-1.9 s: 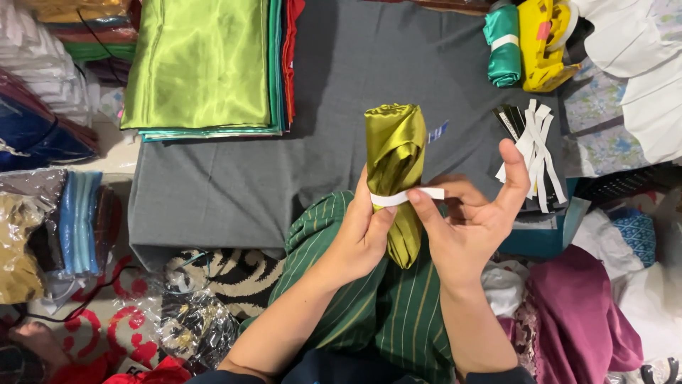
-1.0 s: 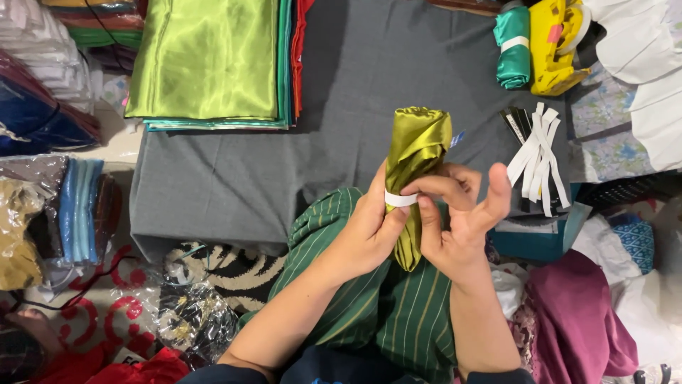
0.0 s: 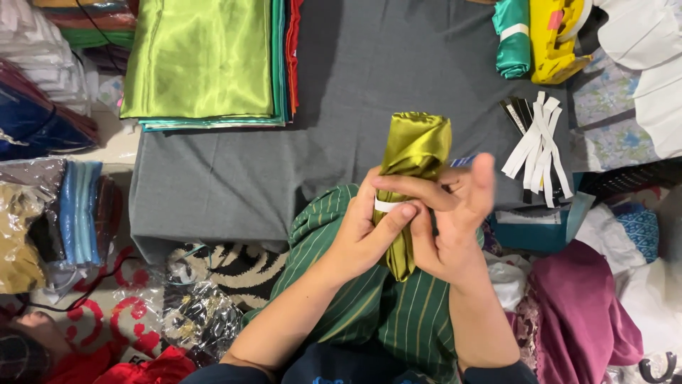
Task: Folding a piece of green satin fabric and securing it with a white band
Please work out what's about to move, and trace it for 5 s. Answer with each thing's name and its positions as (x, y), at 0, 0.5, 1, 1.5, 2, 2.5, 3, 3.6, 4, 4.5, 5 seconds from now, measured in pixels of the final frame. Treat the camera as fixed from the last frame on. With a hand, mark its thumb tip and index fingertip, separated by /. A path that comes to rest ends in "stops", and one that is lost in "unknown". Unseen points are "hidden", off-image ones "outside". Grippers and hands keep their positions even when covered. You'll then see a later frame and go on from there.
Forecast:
olive green satin fabric roll: (408, 192) (412, 194) (416, 198) (434, 222) (421, 226) (433, 268) (406, 242) (403, 219) (422, 200) (417, 228) (397, 262)
white band: (388, 206) (409, 209) (402, 217) (421, 215) (440, 213) (461, 212) (442, 220) (419, 229) (404, 236) hidden hidden
left hand: (410, 208)/(410, 165) (399, 209)/(401, 171) (413, 222)/(415, 175) (422, 246)/(405, 194) (422, 258)/(400, 193) (421, 291)/(412, 237) (417, 269)/(397, 209) (415, 255)/(390, 194) (424, 241)/(395, 179) (422, 236)/(404, 189) (410, 243)/(379, 218)
right hand: (414, 203)/(415, 164) (424, 215)/(508, 134) (438, 204)/(520, 136) (454, 209)/(556, 196) (437, 219)/(520, 167) (445, 216)/(494, 159) (431, 218)/(494, 154) (452, 221)/(544, 239) (460, 210)/(533, 212) (439, 238)/(539, 210) (440, 283)/(506, 257)

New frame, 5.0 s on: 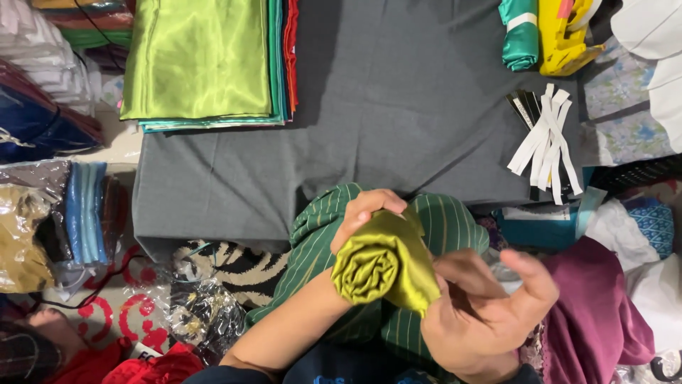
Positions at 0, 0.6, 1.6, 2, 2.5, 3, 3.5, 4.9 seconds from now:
olive green satin fabric roll: (390, 263) (371, 225) (397, 170) (389, 190) (408, 149) (410, 137) (413, 137) (418, 179)
white band: hidden (392, 202) (427, 194) (405, 202) (419, 164) (428, 147) (440, 147) (448, 187)
left hand: (405, 244)/(369, 219) (383, 261)/(367, 189) (416, 207)/(406, 154) (403, 177)/(385, 132) (407, 116)/(387, 83) (420, 152)/(411, 119) (434, 149)/(429, 117) (454, 198)/(423, 138)
right hand: (436, 284)/(501, 258) (400, 265)/(461, 229) (420, 203)/(454, 164) (413, 193)/(437, 131) (434, 161)/(476, 103) (438, 147)/(495, 87) (439, 149)/(445, 141) (449, 168)/(519, 120)

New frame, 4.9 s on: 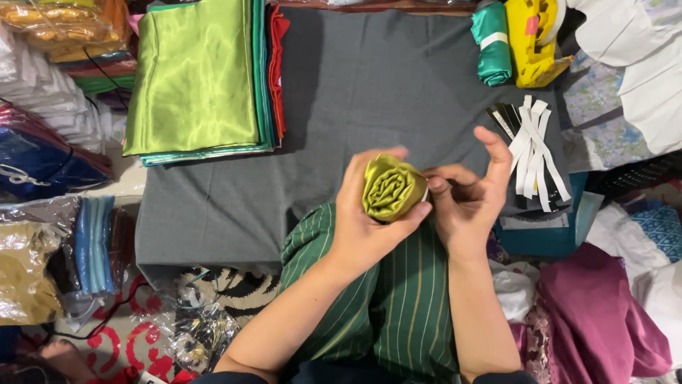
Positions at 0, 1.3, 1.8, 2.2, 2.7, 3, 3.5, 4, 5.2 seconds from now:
olive green satin fabric roll: (396, 190) (391, 201) (396, 210) (405, 222) (402, 226) (400, 225) (402, 224) (402, 220) (408, 246)
white band: (425, 195) (422, 204) (422, 211) (432, 224) (432, 227) (429, 223) (430, 223) (432, 219) (431, 240)
left hand: (428, 204)/(395, 152) (426, 218)/(407, 194) (410, 225)/(407, 203) (417, 241)/(417, 205) (417, 245)/(420, 215) (415, 244)/(419, 211) (415, 243)/(420, 211) (416, 240)/(422, 206) (416, 253)/(427, 240)
right hand: (427, 178)/(487, 129) (428, 193)/(500, 145) (537, 94)/(551, 78) (558, 69)/(575, 47) (552, 60)/(575, 43) (553, 63)/(582, 48) (564, 62)/(600, 42) (566, 70)/(604, 56) (572, 112)/(637, 103)

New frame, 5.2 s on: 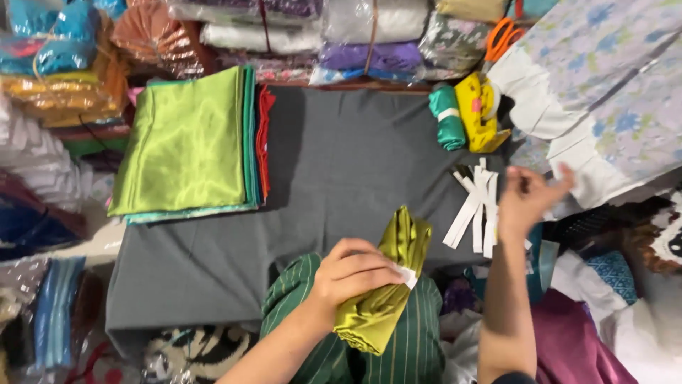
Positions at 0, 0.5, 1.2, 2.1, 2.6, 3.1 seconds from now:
olive green satin fabric roll: (388, 283) (385, 278) (388, 279) (387, 285) (377, 277) (346, 218)
white band: (406, 276) (390, 279) (391, 282) (388, 291) (392, 276) (357, 202)
left hand: (395, 289)/(402, 277) (390, 282)/(398, 289) (390, 287)/(401, 292) (393, 296)/(397, 303) (378, 282)/(387, 272) (357, 227)/(350, 203)
right hand: (509, 172)/(554, 166) (438, 285)/(508, 220) (420, 298)/(517, 220) (410, 301)/(467, 201) (403, 288)/(429, 190) (373, 204)/(375, 180)

